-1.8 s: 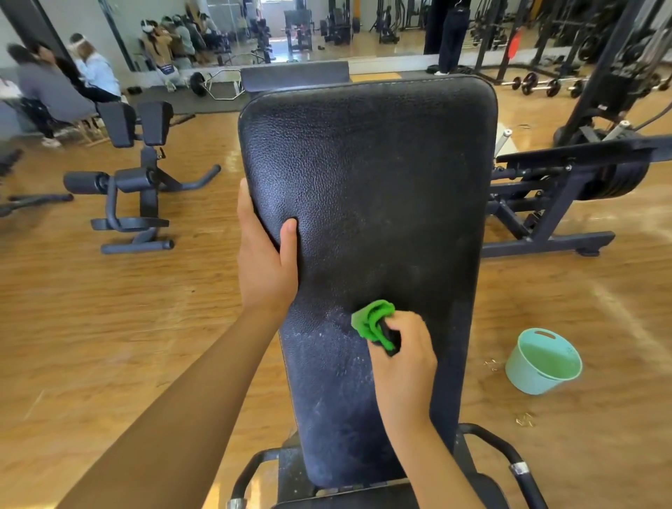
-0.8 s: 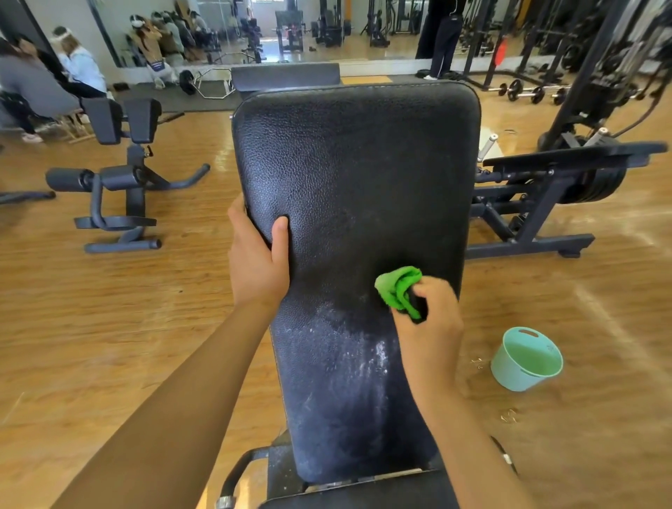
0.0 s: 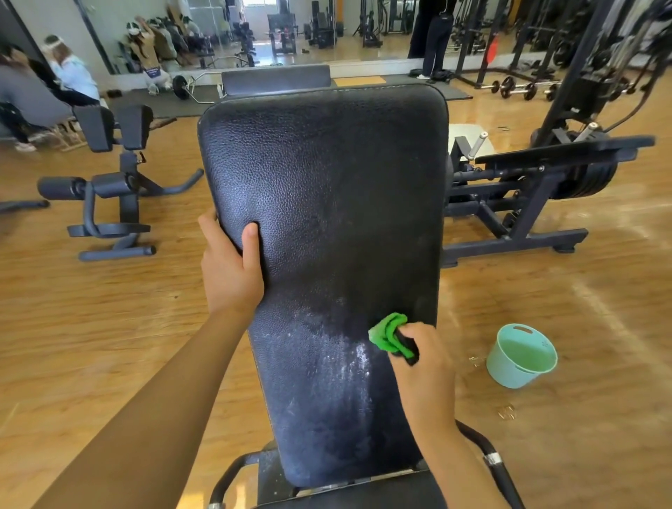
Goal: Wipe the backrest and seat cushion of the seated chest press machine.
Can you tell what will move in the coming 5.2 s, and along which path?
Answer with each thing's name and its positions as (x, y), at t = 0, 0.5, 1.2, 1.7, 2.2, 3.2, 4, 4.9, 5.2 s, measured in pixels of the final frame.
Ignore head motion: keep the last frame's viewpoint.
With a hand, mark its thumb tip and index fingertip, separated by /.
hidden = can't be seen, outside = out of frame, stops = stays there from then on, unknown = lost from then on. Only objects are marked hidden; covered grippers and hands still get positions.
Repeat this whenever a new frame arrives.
green cloth with black trim: (391, 336) (416, 319) (445, 332) (453, 292) (452, 340) (385, 326) (387, 338) (326, 350) (308, 359)
left hand: (246, 224)/(223, 209) (243, 224)/(219, 212) (243, 222)/(223, 212) (242, 224)/(223, 215) (242, 225)/(223, 214) (240, 223)/(223, 217) (238, 224)/(235, 221) (240, 226)/(235, 213) (240, 231)/(240, 219)
right hand: (389, 352)/(395, 335) (415, 336)/(420, 311) (438, 339)/(446, 322) (448, 287)/(459, 278) (449, 334)/(454, 330) (381, 332)/(392, 318) (381, 345)/(392, 335) (321, 357)/(329, 349) (309, 365)/(314, 353)

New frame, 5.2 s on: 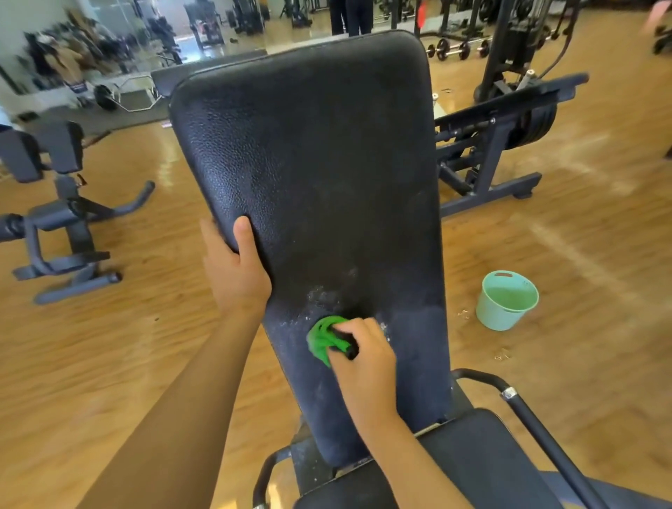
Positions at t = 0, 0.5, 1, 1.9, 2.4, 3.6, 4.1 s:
green cloth with black trim: (330, 339) (311, 316) (369, 261) (311, 319) (320, 277) (357, 266) (348, 230)
right hand: (331, 346)/(335, 332) (310, 326)/(314, 312) (364, 267)/(372, 251) (312, 331)/(314, 317) (316, 282)/(320, 268) (350, 279)/(366, 271) (344, 236)/(362, 235)

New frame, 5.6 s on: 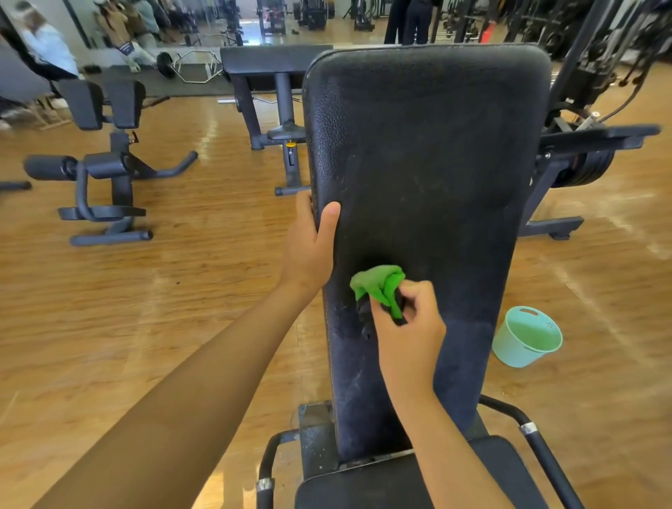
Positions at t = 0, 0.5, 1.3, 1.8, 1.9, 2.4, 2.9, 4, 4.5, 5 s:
green cloth with black trim: (379, 289) (370, 335) (392, 350) (398, 403) (394, 410) (433, 478) outside outside outside (477, 500)
left hand: (332, 200)/(328, 192) (331, 202)/(330, 197) (331, 201)/(329, 208) (398, 439)/(393, 424) (403, 446)/(391, 422) (418, 495)/(438, 496) outside (407, 476)/(406, 491) (410, 446)/(400, 477) outside/(492, 501)
right hand: (372, 300)/(386, 296) (364, 346)/(379, 343) (387, 354)/(400, 352) (383, 427)/(403, 408) (383, 444)/(399, 412) (430, 497)/(442, 485) (516, 495)/outside (562, 461)/(573, 478) (518, 452)/(530, 472) (485, 472)/(479, 478)

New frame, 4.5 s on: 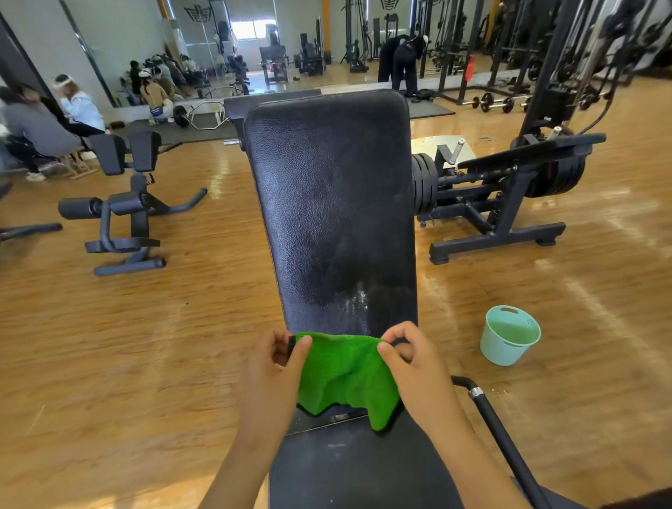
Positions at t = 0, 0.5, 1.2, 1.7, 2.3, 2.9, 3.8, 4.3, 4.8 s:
green cloth with black trim: (346, 376) (346, 367) (334, 366) (343, 368) (338, 373) (322, 371) (319, 405) (321, 388) (317, 356)
left hand: (306, 337)/(295, 352) (372, 396)/(348, 360) (310, 340)/(321, 328) (365, 397)/(350, 348) (354, 370)/(355, 352) (297, 352)/(304, 338) (319, 382)/(336, 383) (320, 374)/(340, 365) (317, 349)/(315, 342)
right hand: (380, 342)/(383, 350) (358, 356)/(349, 355) (342, 376)/(344, 367) (334, 371)/(333, 359) (339, 345)/(338, 343) (341, 346)/(334, 353) (329, 377)/(322, 373) (334, 356)/(328, 350) (321, 327)/(317, 325)

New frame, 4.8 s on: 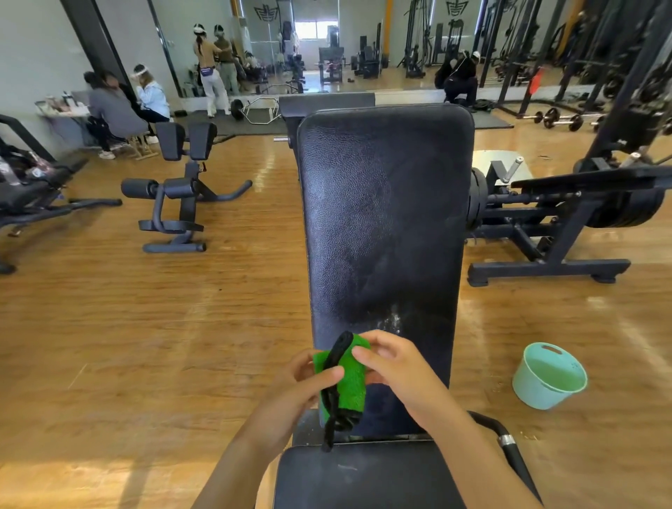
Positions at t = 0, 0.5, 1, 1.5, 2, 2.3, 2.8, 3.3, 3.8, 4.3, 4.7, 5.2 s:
green cloth with black trim: (342, 382) (331, 372) (341, 355) (344, 354) (342, 319) (360, 308) (402, 254) (335, 315) (316, 279) (323, 279) (315, 329) (342, 314)
left hand: (344, 376)/(342, 366) (324, 336)/(329, 339) (337, 346)/(334, 334) (332, 342)/(323, 327) (336, 330)/(333, 327) (323, 297)/(317, 282) (321, 233)/(320, 226) (322, 234)/(322, 230) (330, 234)/(330, 225) (328, 233)/(330, 223) (327, 236)/(326, 232) (325, 236)/(324, 235)
right hand: (350, 351)/(346, 348) (332, 354)/(325, 343) (338, 332)/(347, 309) (334, 370)/(334, 336) (343, 324)/(338, 313) (355, 303)/(356, 289) (393, 256)/(409, 243) (330, 322)/(339, 303) (309, 276)/(323, 280) (321, 274)/(334, 281) (310, 328)/(323, 331) (337, 311)/(351, 317)

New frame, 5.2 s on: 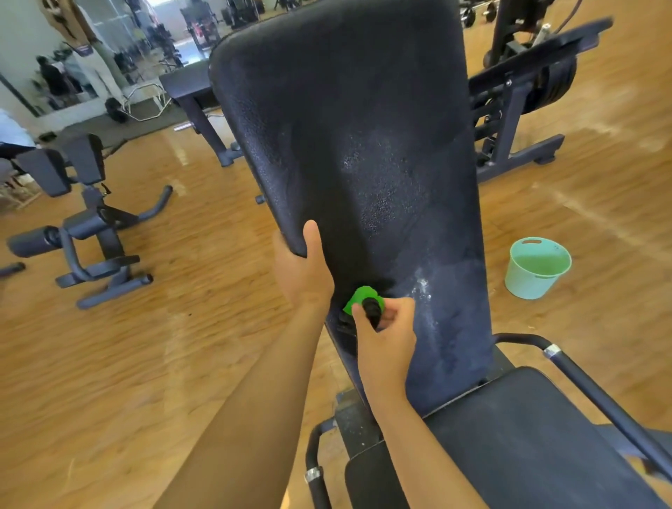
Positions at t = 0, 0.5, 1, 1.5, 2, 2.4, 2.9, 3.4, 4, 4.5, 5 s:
green cloth with black trim: (363, 307) (385, 325) (398, 335) (401, 291) (416, 257) (435, 291) (432, 315) (397, 321) (401, 327) (451, 277) (480, 257)
left hand: (306, 221)/(303, 220) (305, 224)/(296, 218) (302, 226)/(291, 219) (304, 224)/(289, 219) (304, 228)/(288, 221) (300, 228)/(287, 224) stops
right hand: (356, 306)/(377, 307) (380, 320)/(398, 325) (393, 332)/(414, 339) (393, 289)/(418, 295) (405, 254)/(431, 257) (427, 287)/(448, 291) (425, 312)/(446, 315) (392, 324)/(403, 323) (396, 328)/(408, 329) (445, 279)/(458, 278) (474, 255)/(488, 244)

